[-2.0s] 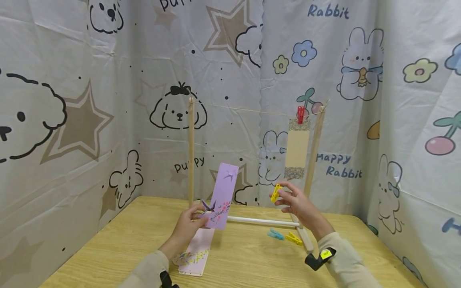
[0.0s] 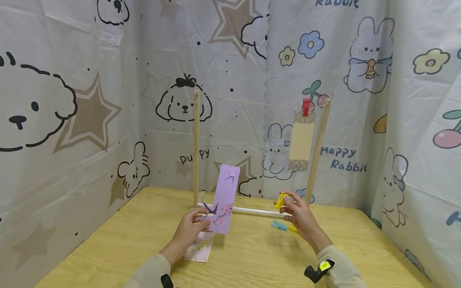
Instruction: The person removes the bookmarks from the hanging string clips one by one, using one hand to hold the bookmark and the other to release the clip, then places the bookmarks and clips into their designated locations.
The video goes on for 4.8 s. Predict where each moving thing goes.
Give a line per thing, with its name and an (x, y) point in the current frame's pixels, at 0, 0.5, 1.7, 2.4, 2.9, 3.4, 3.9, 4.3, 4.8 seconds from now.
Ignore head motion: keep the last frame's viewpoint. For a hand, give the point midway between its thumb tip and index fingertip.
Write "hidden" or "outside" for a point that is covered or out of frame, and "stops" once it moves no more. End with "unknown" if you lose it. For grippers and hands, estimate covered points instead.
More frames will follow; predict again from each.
purple bookmark with swallows and blossoms: (224, 200) (223, 201) (220, 212) (216, 218) (215, 220) (210, 225) (205, 231) stops
yellow clothespin: (280, 201) (281, 203) (284, 208) (279, 218) (280, 220) stops
left hand: (210, 215) (209, 217) (206, 222) (203, 227) (201, 228) (196, 228) (191, 227) (192, 228) (193, 230)
right hand: (280, 193) (282, 195) (283, 200) (277, 209) (277, 210) (277, 212) stops

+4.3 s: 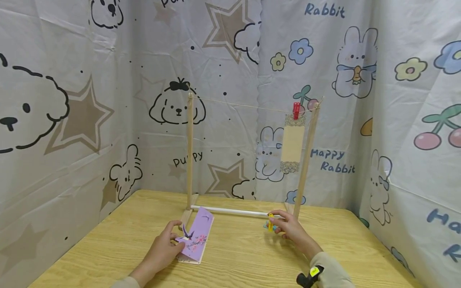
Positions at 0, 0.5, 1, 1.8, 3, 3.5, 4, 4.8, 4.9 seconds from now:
yellow clothespin: (270, 222) (270, 223) (269, 227) (271, 231) stops
left hand: (185, 230) (186, 232) (187, 235) (187, 237) (188, 241) stops
right hand: (268, 214) (267, 215) (266, 218) (265, 222) (264, 226) (265, 227) (265, 230) stops

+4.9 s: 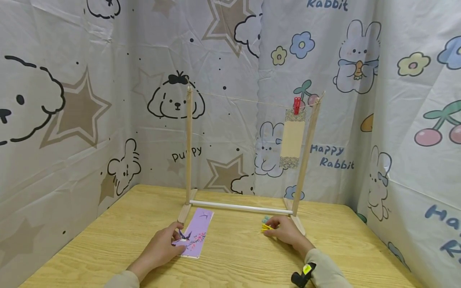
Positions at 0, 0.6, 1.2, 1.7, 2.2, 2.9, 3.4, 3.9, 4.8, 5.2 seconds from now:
left hand: (186, 235) (186, 236) (186, 236) (186, 236) (186, 235) (187, 232) (188, 226) (189, 221) (197, 211) (200, 203)
right hand: (263, 227) (263, 226) (263, 225) (263, 225) (263, 225) (264, 224) (264, 223) (264, 221) (270, 215) (276, 206)

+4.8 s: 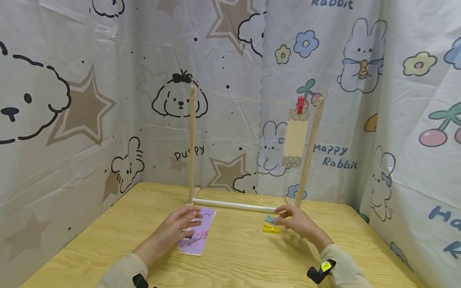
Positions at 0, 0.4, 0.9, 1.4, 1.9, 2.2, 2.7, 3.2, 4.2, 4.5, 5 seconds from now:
left hand: (199, 209) (203, 201) (204, 198) (209, 191) (216, 189) (221, 185) (229, 183) (235, 180) (245, 175) (251, 174) (260, 172)
right hand: (272, 214) (278, 205) (287, 196) (292, 191) (298, 183) (301, 179) (304, 174) (304, 171) (302, 161) (304, 158) (304, 151)

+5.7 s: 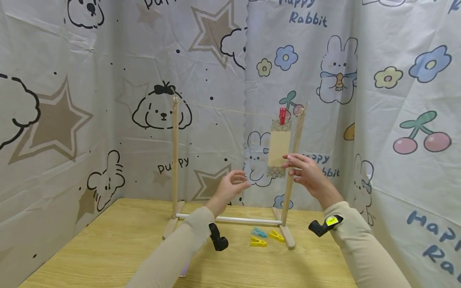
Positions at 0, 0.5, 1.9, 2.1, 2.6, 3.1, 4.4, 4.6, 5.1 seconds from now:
left hand: (248, 178) (253, 178) (272, 172) (272, 172) (270, 174) (267, 173) (269, 175) stops
right hand: (283, 157) (282, 156) (285, 145) (284, 143) (284, 131) (288, 118) (287, 104) (287, 103) (279, 110)

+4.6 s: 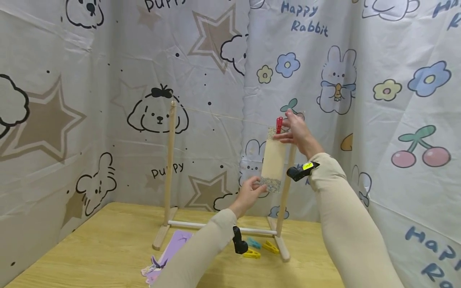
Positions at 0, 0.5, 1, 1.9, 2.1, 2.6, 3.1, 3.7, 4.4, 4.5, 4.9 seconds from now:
red clothespin: (279, 125) (280, 125) (281, 126) (281, 128) (281, 128) (282, 125) (283, 120) (285, 117) (284, 123) stops
right hand: (286, 112) (277, 118) (278, 119) (279, 119) (279, 119) (281, 115) (285, 111) (288, 108) (283, 114) stops

